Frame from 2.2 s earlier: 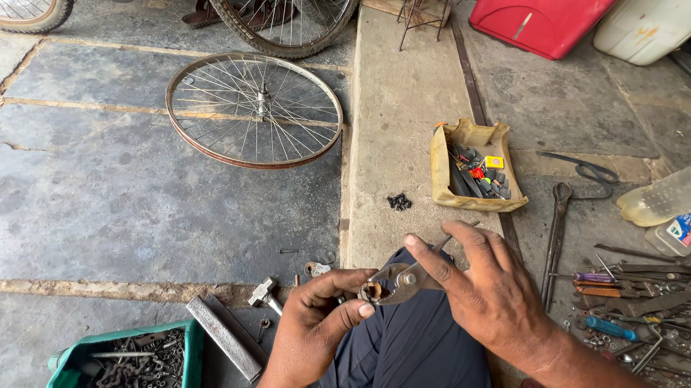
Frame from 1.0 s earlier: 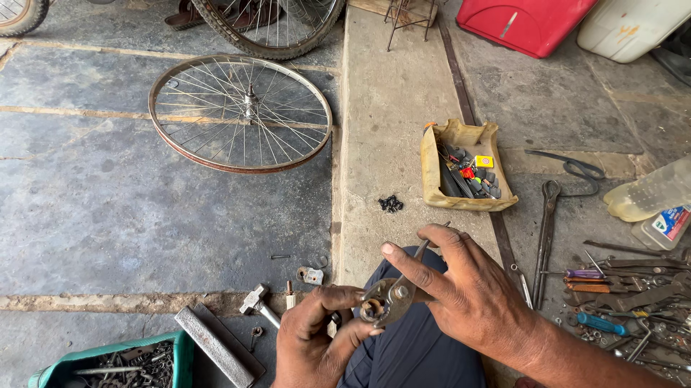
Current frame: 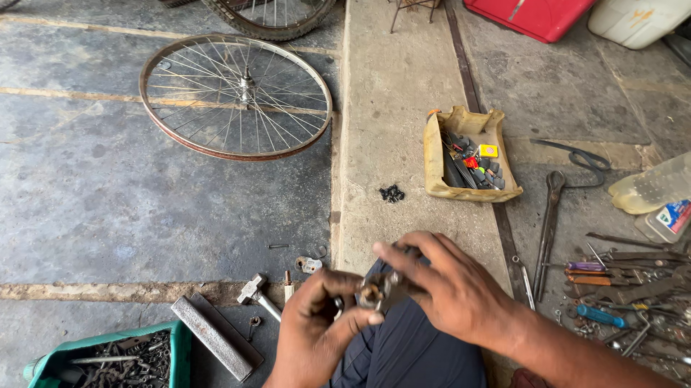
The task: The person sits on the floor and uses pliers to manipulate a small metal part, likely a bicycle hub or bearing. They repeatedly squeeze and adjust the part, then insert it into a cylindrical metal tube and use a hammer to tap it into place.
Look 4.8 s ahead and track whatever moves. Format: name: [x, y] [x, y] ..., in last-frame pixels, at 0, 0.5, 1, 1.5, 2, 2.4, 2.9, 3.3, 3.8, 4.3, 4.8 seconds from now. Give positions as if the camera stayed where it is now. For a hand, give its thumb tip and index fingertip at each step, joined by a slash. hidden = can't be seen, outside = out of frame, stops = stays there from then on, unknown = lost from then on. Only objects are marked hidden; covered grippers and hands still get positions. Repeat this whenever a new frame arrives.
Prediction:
metal slip-joint pliers: [395, 280] [456, 277] hidden hidden hidden hidden hidden hidden hidden hidden hidden
small cylindrical metal part: [369, 295] [307, 248] [478, 214] outside [628, 225] [640, 231] [646, 238] [641, 240] [626, 237] [613, 246] [611, 251]
small metal ring: hidden hidden hidden outside [641, 232] [640, 225] [646, 235] [640, 238] [628, 236] [625, 241] [623, 239]
left hand: [379, 316]/[362, 295] [317, 251]/[310, 243] [476, 213]/[472, 210] outside [626, 227]/[626, 221] [648, 233]/[634, 227] [655, 240]/[643, 236] [651, 244]/[638, 239] [632, 240]/[621, 233] [622, 252]/[607, 241] [619, 255]/[606, 246]
right hand: [410, 292]/[380, 247] [464, 281]/[462, 268] [546, 203]/[539, 189] outside [646, 239]/[643, 225] [654, 226]/[632, 222] [662, 237]/[638, 232] [652, 241]/[632, 237] [629, 242]/[625, 233] [626, 248]/[620, 239] [629, 246]/[621, 238]

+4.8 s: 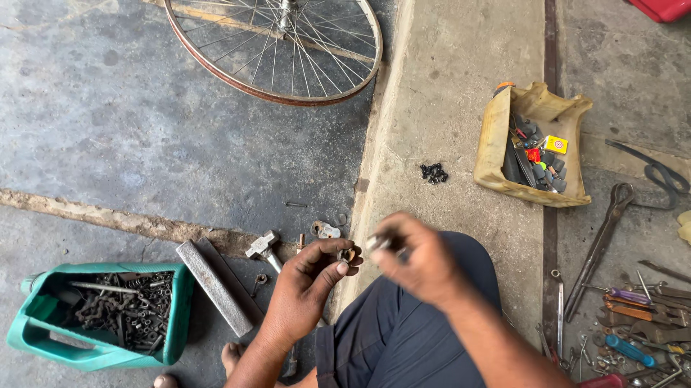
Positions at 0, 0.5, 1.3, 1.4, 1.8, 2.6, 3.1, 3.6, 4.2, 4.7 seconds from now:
small cylindrical metal part: [347, 255] [326, 259] [264, 256] [271, 255] [273, 256] [255, 265] [247, 272] [250, 264] [244, 269] [248, 275]
small metal ring: [376, 244] [476, 229] hidden hidden hidden hidden hidden hidden hidden hidden
small metal ring: [384, 172] [384, 172] [300, 243] [306, 240] [302, 242] [291, 252] [285, 256] [280, 256] [276, 263] [278, 269]
left hand: [348, 264]/[351, 247] [329, 272]/[325, 249] [262, 268]/[261, 250] [270, 269]/[267, 248] [275, 265]/[272, 246] [259, 273]/[256, 259] [247, 282]/[250, 267] [245, 272]/[247, 258] [236, 273]/[243, 255] [241, 275]/[243, 272]
right hand: [375, 256]/[377, 241] [470, 234]/[469, 217] [282, 252]/[273, 243] [293, 247]/[282, 243] [290, 253]/[282, 242] [277, 267]/[273, 257] [268, 275]/[263, 262] [260, 272]/[261, 257] [255, 274]/[245, 266] [260, 278]/[256, 266]

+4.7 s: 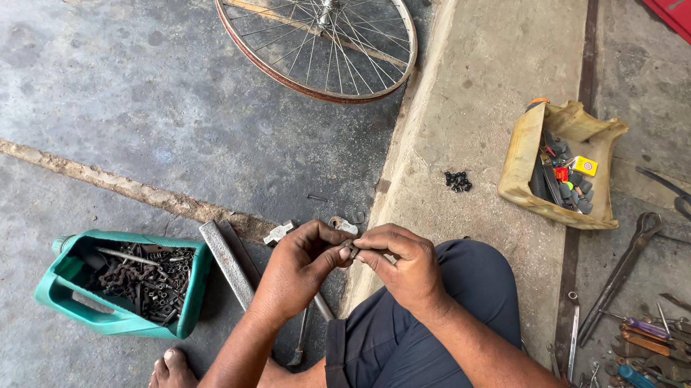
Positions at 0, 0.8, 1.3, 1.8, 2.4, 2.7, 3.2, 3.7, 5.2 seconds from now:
small cylindrical metal part: [350, 250] [348, 260] [338, 263] [342, 267] [339, 280] [328, 272] [324, 260] [317, 253] [310, 239]
small metal ring: [354, 252] [350, 261] [340, 266] [345, 268] [341, 282] [330, 274] [326, 263] [318, 256] [310, 236]
left hand: [346, 248]/[344, 246] [340, 260]/[342, 253] [332, 259]/[331, 261] [334, 269]/[325, 273] [330, 281]/[323, 280] [318, 275]/[313, 274] [314, 260]/[310, 257] [307, 250]/[305, 225] [307, 250]/[311, 234]
right hand: [359, 255]/[359, 243] [356, 263]/[358, 252] [344, 271]/[342, 260] [353, 274]/[348, 260] [347, 283]/[332, 259] [328, 283]/[324, 258] [326, 275]/[323, 246] [310, 269]/[314, 243] [310, 247]/[304, 224]

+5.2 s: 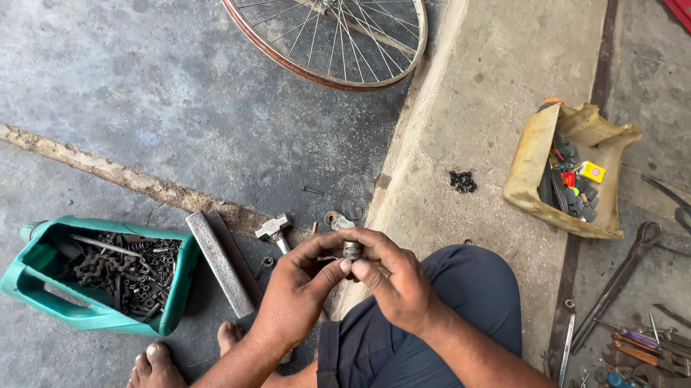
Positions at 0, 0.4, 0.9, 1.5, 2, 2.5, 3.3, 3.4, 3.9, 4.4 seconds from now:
metal slip-joint pliers: hidden hidden hidden hidden hidden hidden hidden hidden [417, 339] [546, 349]
small cylindrical metal part: [352, 251] [350, 249] [347, 254] [341, 262] [341, 259] [345, 250] [300, 239] [267, 231] [279, 305] outside
small metal ring: [352, 247] [350, 246] [348, 253] [344, 261] [343, 258] [345, 246] [301, 235] [301, 245] [304, 315] outside
left hand: [348, 263]/[350, 243] [349, 259]/[350, 244] [346, 266]/[345, 243] [340, 270]/[343, 254] [339, 265]/[345, 255] [339, 256]/[342, 251] [297, 245]/[299, 223] [260, 234]/[265, 224] [254, 250]/[264, 260] outside
right hand: [357, 262]/[345, 233] [354, 260]/[345, 235] [355, 261]/[345, 241] [350, 268]/[345, 248] [349, 266]/[344, 248] [352, 261]/[342, 239] [356, 245]/[347, 220] [394, 232]/[393, 215] [413, 340]/[428, 320] [522, 366]/[533, 346]

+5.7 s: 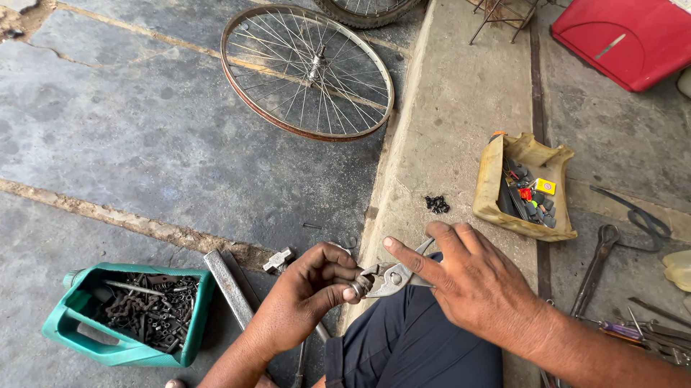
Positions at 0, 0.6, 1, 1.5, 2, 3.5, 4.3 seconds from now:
metal slip-joint pliers: [402, 276] [397, 285] [397, 278] [397, 278] [393, 295] [370, 264] [343, 240]
small cylindrical metal part: [362, 285] [363, 289] [355, 288] [354, 278] [359, 296] [348, 264] [326, 241]
small metal ring: [364, 281] [366, 287] [360, 285] [357, 276] [362, 295] [349, 262] [327, 239]
left hand: [353, 289]/[353, 268] [353, 295]/[360, 274] [344, 284]/[355, 276] [350, 288]/[358, 268] [355, 305]/[360, 294] [348, 272]/[346, 263] [333, 255]/[319, 242]
right hand: [434, 275]/[390, 241] [426, 271]/[400, 234] [425, 278]/[393, 237] [423, 278]/[412, 251] [413, 293]/[404, 274] [373, 252]/[380, 248] [358, 245]/[345, 203]

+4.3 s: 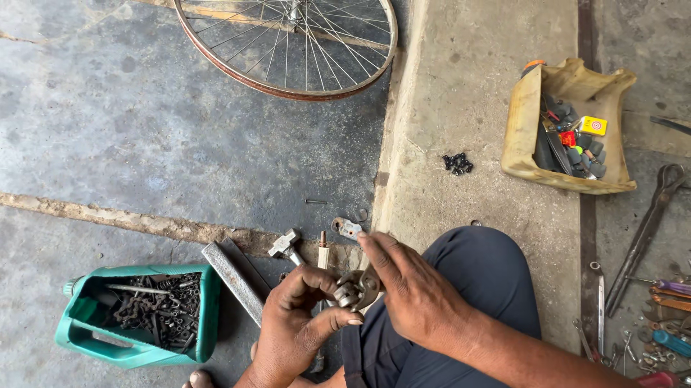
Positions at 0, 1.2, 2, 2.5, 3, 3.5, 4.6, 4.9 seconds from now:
metal slip-joint pliers: [369, 282] [357, 267] [354, 245] [333, 269] [332, 267] [336, 266] [335, 235] [350, 207]
small cylindrical metal part: [347, 294] [332, 270] [296, 261] [292, 280] [291, 279] [294, 281] [300, 244] [289, 243]
small metal ring: [348, 291] [333, 267] [301, 261] [298, 280] [297, 278] [299, 282] [302, 243] [289, 241]
left hand: [358, 318]/[337, 294] [336, 289]/[323, 273] [294, 273]/[292, 250] [289, 296]/[285, 276] [288, 294]/[284, 276] [290, 295]/[289, 275] [309, 253]/[301, 226] [290, 252]/[296, 230]
right hand: [390, 283]/[366, 232] [366, 266]/[355, 241] [390, 246]/[344, 209] [379, 255]/[324, 225] [377, 263]/[324, 222] [376, 249]/[328, 223] [365, 228]/[348, 206] [349, 229]/[344, 217]

